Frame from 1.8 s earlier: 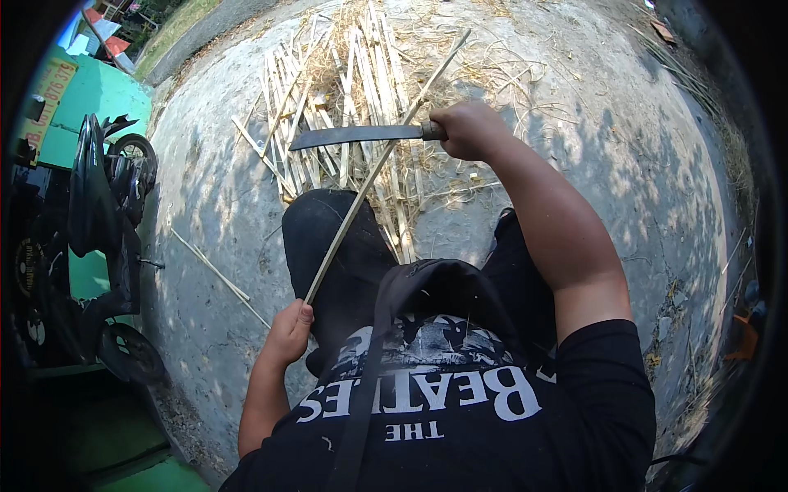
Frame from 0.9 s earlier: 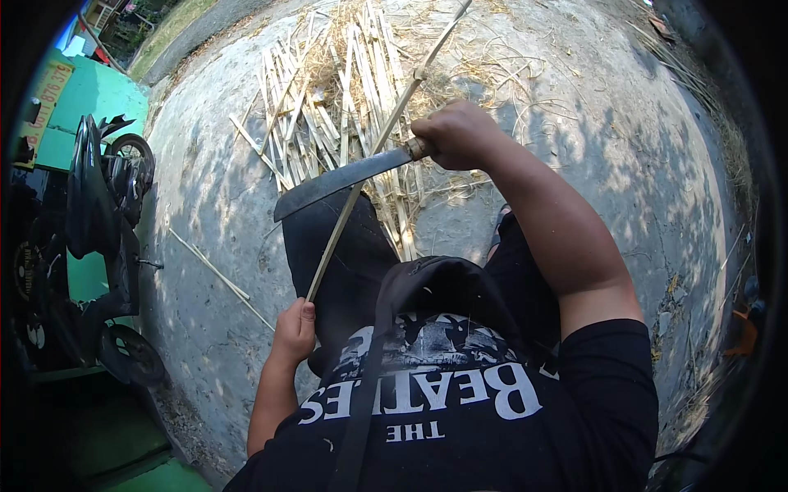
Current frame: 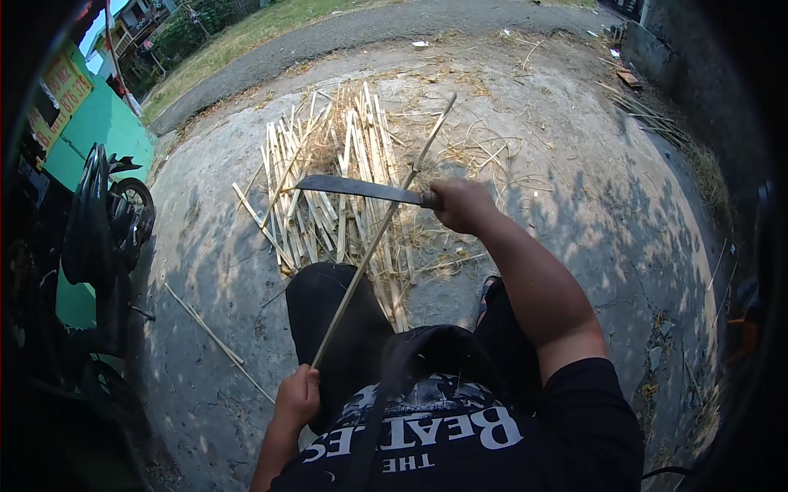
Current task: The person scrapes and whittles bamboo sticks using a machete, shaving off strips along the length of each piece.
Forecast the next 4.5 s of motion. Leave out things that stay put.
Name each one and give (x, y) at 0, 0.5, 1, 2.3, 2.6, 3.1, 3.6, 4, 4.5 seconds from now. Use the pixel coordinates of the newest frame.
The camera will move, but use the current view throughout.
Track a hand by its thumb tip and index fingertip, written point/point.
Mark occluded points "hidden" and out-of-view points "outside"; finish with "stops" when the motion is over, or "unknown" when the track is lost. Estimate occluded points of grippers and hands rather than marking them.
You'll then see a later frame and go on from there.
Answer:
machete with wooden handle: (372, 191) (379, 201) (355, 248) (357, 204) (334, 277) (350, 223) (386, 157) (360, 194) (392, 154)
long thin bamboo stick: (377, 239) (382, 239) (385, 226) (370, 217) (368, 218) (363, 212) (366, 234) (366, 227) (368, 239)
right hand: (437, 205)/(439, 199) (437, 221)/(445, 212) (421, 225)/(428, 221) (419, 220)/(429, 214) (397, 244)/(401, 242) (420, 225)/(421, 221) (439, 200)/(437, 192) (426, 204)/(431, 201) (451, 189)/(453, 185)

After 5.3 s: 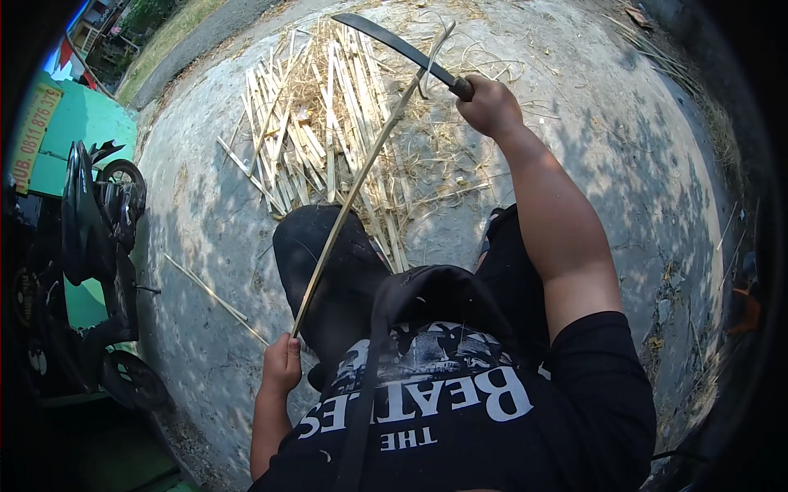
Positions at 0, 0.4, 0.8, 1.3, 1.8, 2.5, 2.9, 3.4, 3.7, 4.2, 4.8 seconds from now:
machete with wooden handle: (408, 50) (416, 50) (389, 79) (509, 42) (481, 38) (326, 175) (326, 178) (338, 154) (327, 190) (320, 189) (329, 182)
long thin bamboo stick: (361, 180) (347, 193) (351, 188) (351, 184) (345, 142) (352, 185) (346, 183) (344, 178) (349, 172) (348, 168) (346, 161)
left hand: (296, 337)/(292, 350) (282, 357)/(280, 370) (288, 349)/(286, 362) (284, 349)/(282, 362) (291, 313)/(291, 329) (306, 291)/(294, 308) (298, 308)/(285, 316) (309, 299)/(301, 321) (304, 296)/(301, 318) (304, 294)/(305, 314) (302, 290)/(305, 309)
right hand: (464, 98)/(463, 92) (477, 90)/(476, 88) (457, 112)/(455, 106) (503, 93)/(509, 93) (459, 75)/(466, 77) (396, 173)/(399, 168) (392, 173)/(401, 169) (412, 163)/(410, 159) (401, 175)/(401, 169) (397, 168)/(396, 162) (400, 165)/(403, 161)

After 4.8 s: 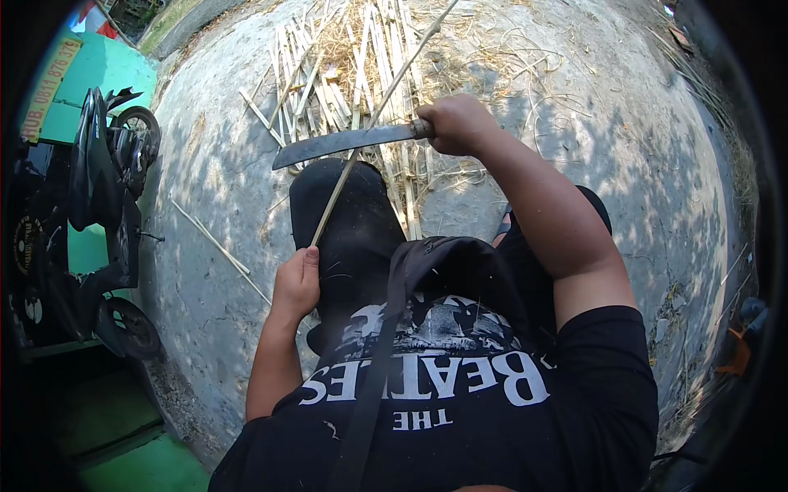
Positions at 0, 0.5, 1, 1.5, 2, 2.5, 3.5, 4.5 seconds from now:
machete with wooden handle: (353, 139) (359, 108) (350, 101) (328, 168) (343, 129) (380, 79) (374, 64) (359, 107)
right hand: (429, 132)/(432, 128) (440, 116)/(437, 114) (430, 106)/(434, 105) (404, 142)/(412, 138) (424, 124)/(425, 123) (458, 106)/(454, 99) (451, 92)/(454, 90) (440, 112)/(443, 109)

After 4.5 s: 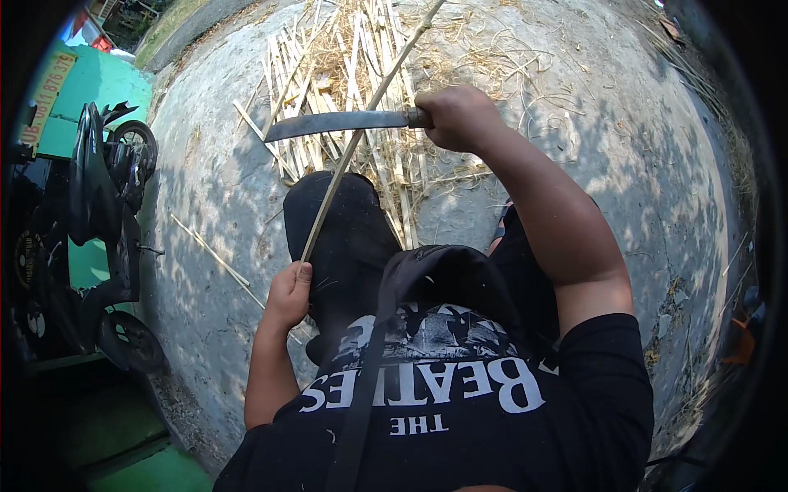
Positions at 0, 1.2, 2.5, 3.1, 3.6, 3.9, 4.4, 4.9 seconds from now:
machete with wooden handle: (348, 119) (388, 67) (439, 35) (371, 95) (375, 87) (329, 164) (323, 182) (322, 176)
long thin bamboo stick: (359, 130) (383, 133) (321, 135) (354, 141) (356, 149) stops
left hand: (307, 262)/(307, 283) (308, 281)/(305, 300) (268, 305)/(270, 324) (301, 282)/(307, 308) (304, 282)/(309, 308) (306, 283)/(309, 309) (310, 280)/(311, 299) (311, 277)/(311, 296)
right hand: (430, 120)/(433, 117) (460, 95)/(464, 94) (469, 90)/(477, 85) (441, 122)/(439, 119) (439, 119)/(435, 114) (409, 157)/(412, 152) (403, 162)/(402, 157) (399, 153)/(401, 149)

